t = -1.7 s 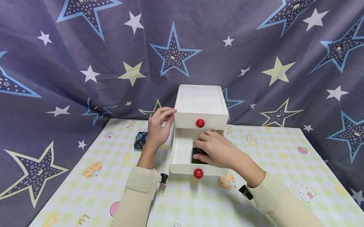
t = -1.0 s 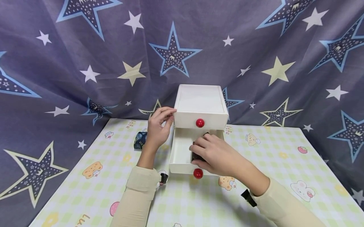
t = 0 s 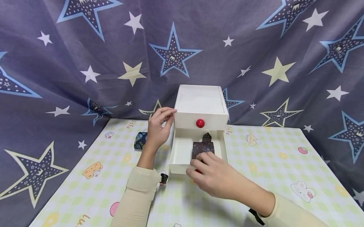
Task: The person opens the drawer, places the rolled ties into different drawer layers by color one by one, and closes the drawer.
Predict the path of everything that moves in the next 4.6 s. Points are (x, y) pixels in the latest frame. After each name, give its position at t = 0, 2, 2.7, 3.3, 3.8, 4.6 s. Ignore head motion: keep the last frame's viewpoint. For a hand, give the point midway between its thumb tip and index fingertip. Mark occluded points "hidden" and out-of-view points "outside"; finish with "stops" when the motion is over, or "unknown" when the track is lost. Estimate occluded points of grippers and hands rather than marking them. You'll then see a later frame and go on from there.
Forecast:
rolled dark brown patterned tie: (203, 150) (203, 150) (203, 149) (203, 144) (204, 142) (203, 138)
white drawer with red knob: (198, 168) (199, 169) (199, 164) (199, 159) (200, 157) (200, 151)
right hand: (187, 173) (190, 175) (190, 170) (190, 164) (191, 161) (190, 156)

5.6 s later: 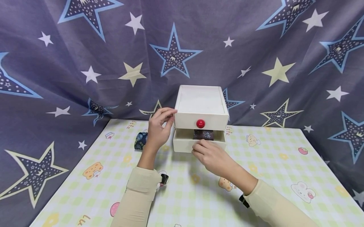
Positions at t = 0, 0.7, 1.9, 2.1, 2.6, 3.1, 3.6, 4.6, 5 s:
white drawer with red knob: (200, 146) (199, 142) (199, 138) stops
right hand: (190, 151) (191, 147) (191, 142) (192, 142) (192, 141) (193, 141) (192, 141) (198, 137) (205, 128)

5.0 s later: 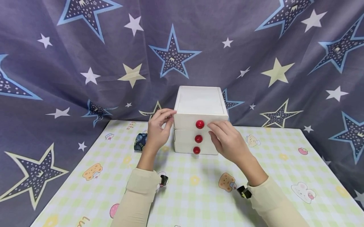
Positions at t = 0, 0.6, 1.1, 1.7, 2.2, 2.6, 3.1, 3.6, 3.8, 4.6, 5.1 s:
left hand: (169, 116) (170, 115) (170, 115) (170, 115) (168, 111) (178, 118) (180, 133) (181, 147) (182, 151) (191, 157) (193, 155)
right hand: (204, 128) (218, 116) (222, 114) (220, 117) stops

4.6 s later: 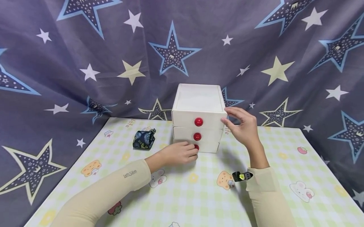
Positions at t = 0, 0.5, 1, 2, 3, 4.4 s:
white drawer with red knob: (196, 146) (196, 146) (196, 146) (196, 147) (196, 149) (196, 157)
left hand: (189, 155) (192, 153) (192, 151) (193, 151) (194, 154) (193, 162)

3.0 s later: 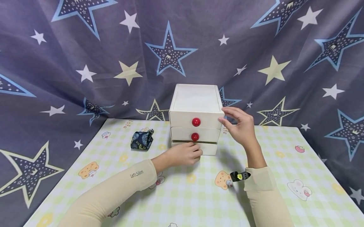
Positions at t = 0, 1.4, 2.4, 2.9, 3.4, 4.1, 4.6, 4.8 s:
white drawer with red knob: (194, 149) (194, 157) (194, 162) (194, 163) (194, 164) (194, 166) stops
left hand: (192, 155) (191, 163) (192, 168) (192, 169) (193, 170) (192, 171) stops

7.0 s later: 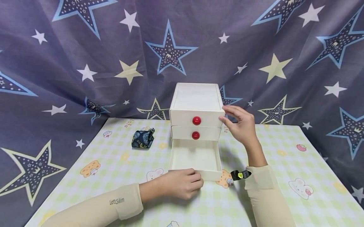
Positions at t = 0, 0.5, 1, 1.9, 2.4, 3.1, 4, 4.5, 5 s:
rolled blue patterned tie: (142, 139) (142, 139) (142, 139) (142, 139) (142, 139) (142, 139) (147, 139) (148, 137) (149, 135)
left hand: (192, 183) (193, 184) (194, 184) (180, 162) (160, 146) (142, 140) (144, 139) (144, 137) (143, 134)

